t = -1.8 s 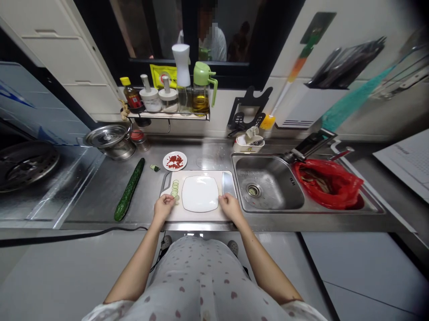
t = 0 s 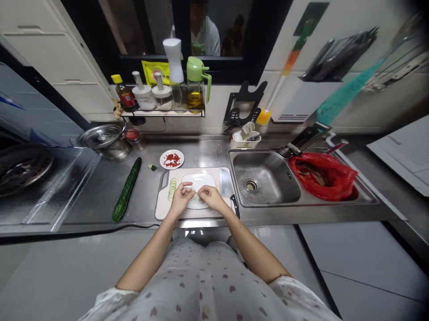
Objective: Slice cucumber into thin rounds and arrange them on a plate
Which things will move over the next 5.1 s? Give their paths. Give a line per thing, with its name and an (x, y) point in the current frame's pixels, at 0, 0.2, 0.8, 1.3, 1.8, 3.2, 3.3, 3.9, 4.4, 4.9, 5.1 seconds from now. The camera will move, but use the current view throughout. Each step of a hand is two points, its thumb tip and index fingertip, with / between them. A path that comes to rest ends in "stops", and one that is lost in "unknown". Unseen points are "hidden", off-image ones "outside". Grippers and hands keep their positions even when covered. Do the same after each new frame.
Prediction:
thin cucumber slice: (196, 196) (197, 196) (196, 189) (197, 188) (196, 182) (196, 178) stops
left hand: (196, 191)/(192, 184) (196, 192)/(193, 184) (194, 189)/(195, 185) (195, 188)/(195, 187) (195, 181)/(195, 180) (195, 178)/(196, 177) (195, 178)/(196, 177) (191, 179)/(191, 177) (169, 188)/(169, 186) (168, 198)/(165, 197) (171, 198)/(166, 197)
right hand: (199, 193)/(199, 195) (201, 193)/(200, 194) (201, 190)/(201, 190) (201, 194)/(198, 191) (201, 188)/(198, 184) (200, 184)/(198, 180) (200, 184)/(198, 180) (199, 186)/(199, 183) (200, 185)/(199, 179) (200, 183)/(200, 178) (203, 186)/(203, 181)

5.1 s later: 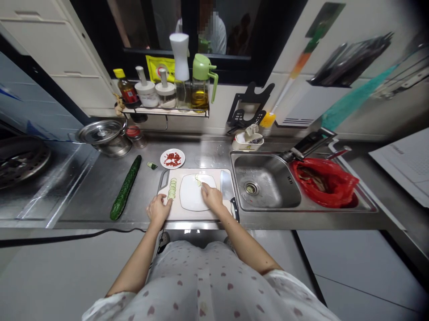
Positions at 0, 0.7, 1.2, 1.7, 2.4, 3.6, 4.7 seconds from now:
thin cucumber slice: (171, 197) (173, 194) (190, 191) (193, 191) (196, 192) (198, 182) (198, 177)
left hand: (170, 198)/(166, 197) (174, 195)/(172, 192) (191, 192)/(188, 186) (190, 185)/(191, 187) (197, 192)/(191, 178) (195, 185)/(195, 179) (193, 180)/(194, 176)
right hand: (204, 188)/(203, 183) (206, 195)/(204, 191) (194, 191)/(192, 190) (198, 187)/(198, 189) (199, 190)/(198, 192) (201, 182)/(201, 183) (201, 177)/(200, 176)

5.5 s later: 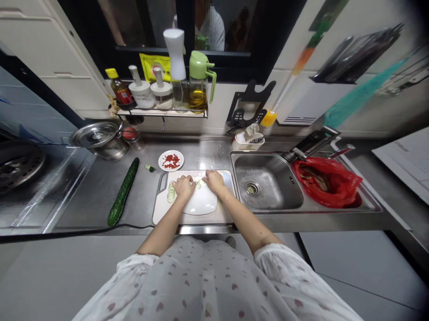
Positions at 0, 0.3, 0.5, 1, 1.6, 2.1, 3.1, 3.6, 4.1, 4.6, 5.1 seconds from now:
thin cucumber slice: hidden hidden hidden hidden hidden (170, 200) (171, 198) (172, 195) (197, 192) (198, 191) (200, 195)
left hand: (194, 182)/(192, 182) (193, 182)/(192, 181) (193, 181)/(191, 181) (194, 181)/(191, 180) (180, 190)/(179, 188) (171, 202)/(167, 198) (169, 201)/(168, 200) (173, 197)/(171, 193) (194, 196)/(191, 186) (198, 196)/(196, 186) (199, 191)/(196, 189)
right hand: (203, 178)/(206, 175) (203, 180)/(207, 176) (203, 180)/(207, 176) (204, 179)/(208, 176) (210, 193)/(211, 193) (216, 200)/(215, 203) (211, 207)/(210, 208) (210, 207)/(209, 208) (203, 193)/(202, 187) (202, 193)/(202, 194) (203, 193)/(204, 195)

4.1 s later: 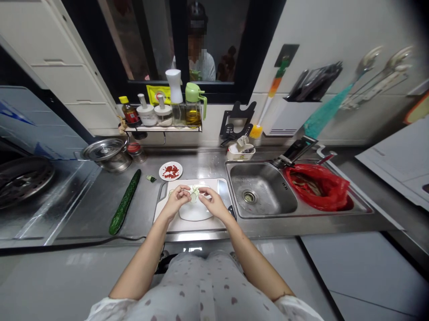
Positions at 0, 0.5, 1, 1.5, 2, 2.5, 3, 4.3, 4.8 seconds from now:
thin cucumber slice: (194, 194) (195, 194) (197, 199) (201, 202) (204, 204) (204, 204) (204, 203) (207, 200) (207, 199)
left hand: (191, 197)/(189, 189) (195, 198)/(193, 190) (196, 195)/(193, 194) (200, 199)/(197, 195) (202, 204)/(202, 198) (202, 204)/(203, 201) (203, 203)/(203, 200) (206, 199)/(206, 197) (205, 199)/(206, 197)
right hand: (200, 196)/(198, 190) (198, 196)/(199, 197) (200, 196)/(201, 198) (203, 200)/(203, 203) (208, 205)/(207, 207) (207, 207)/(206, 207) (207, 208)/(206, 207) (209, 205)/(209, 201) (209, 206)/(209, 201)

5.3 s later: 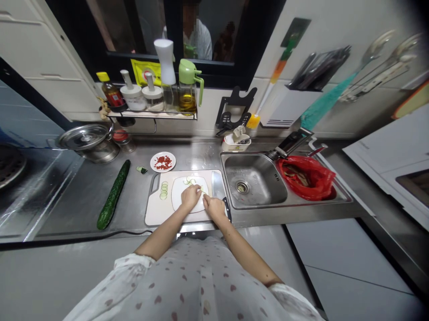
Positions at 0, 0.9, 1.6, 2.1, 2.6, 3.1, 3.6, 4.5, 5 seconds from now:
thin cucumber slice: hidden hidden (164, 197) (163, 196) (167, 195) (183, 195) (186, 198) (188, 192) (193, 191)
left hand: (200, 190)/(200, 188) (196, 193)/(196, 191) (158, 199)/(156, 196) (162, 197)/(159, 197) (167, 193)/(164, 193) (183, 195)/(180, 192) (185, 192)/(187, 192) (188, 194)/(186, 187) (190, 193)/(189, 189)
right hand: (204, 199)/(205, 196) (205, 200)/(205, 196) (207, 204)/(206, 201) (207, 203)/(206, 201) (206, 202)/(204, 200) (187, 193)/(186, 192) (189, 192)/(188, 194) (192, 193)/(191, 195) (195, 190)/(196, 192)

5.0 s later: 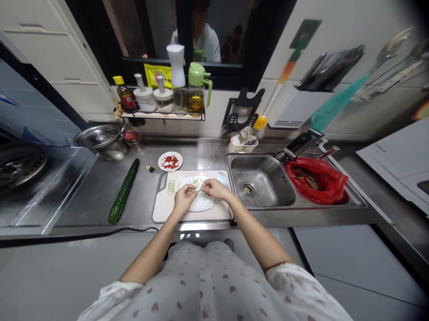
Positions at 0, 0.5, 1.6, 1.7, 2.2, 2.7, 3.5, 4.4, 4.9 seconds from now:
thin cucumber slice: (200, 190) (206, 188) (209, 188) stops
left hand: (197, 191)/(195, 188) (204, 190)/(203, 188) (205, 191)/(206, 190) (204, 190)/(206, 189) (207, 190)/(208, 190) (206, 189)/(207, 190) (205, 190)/(207, 190) (207, 189)/(203, 189) (207, 190)/(202, 189)
right hand: (202, 189)/(202, 191) (209, 187)/(210, 188) (211, 187)/(213, 185) (213, 185)/(214, 184) (211, 193)/(211, 194) (211, 193)/(211, 194) (215, 190)/(216, 190) stops

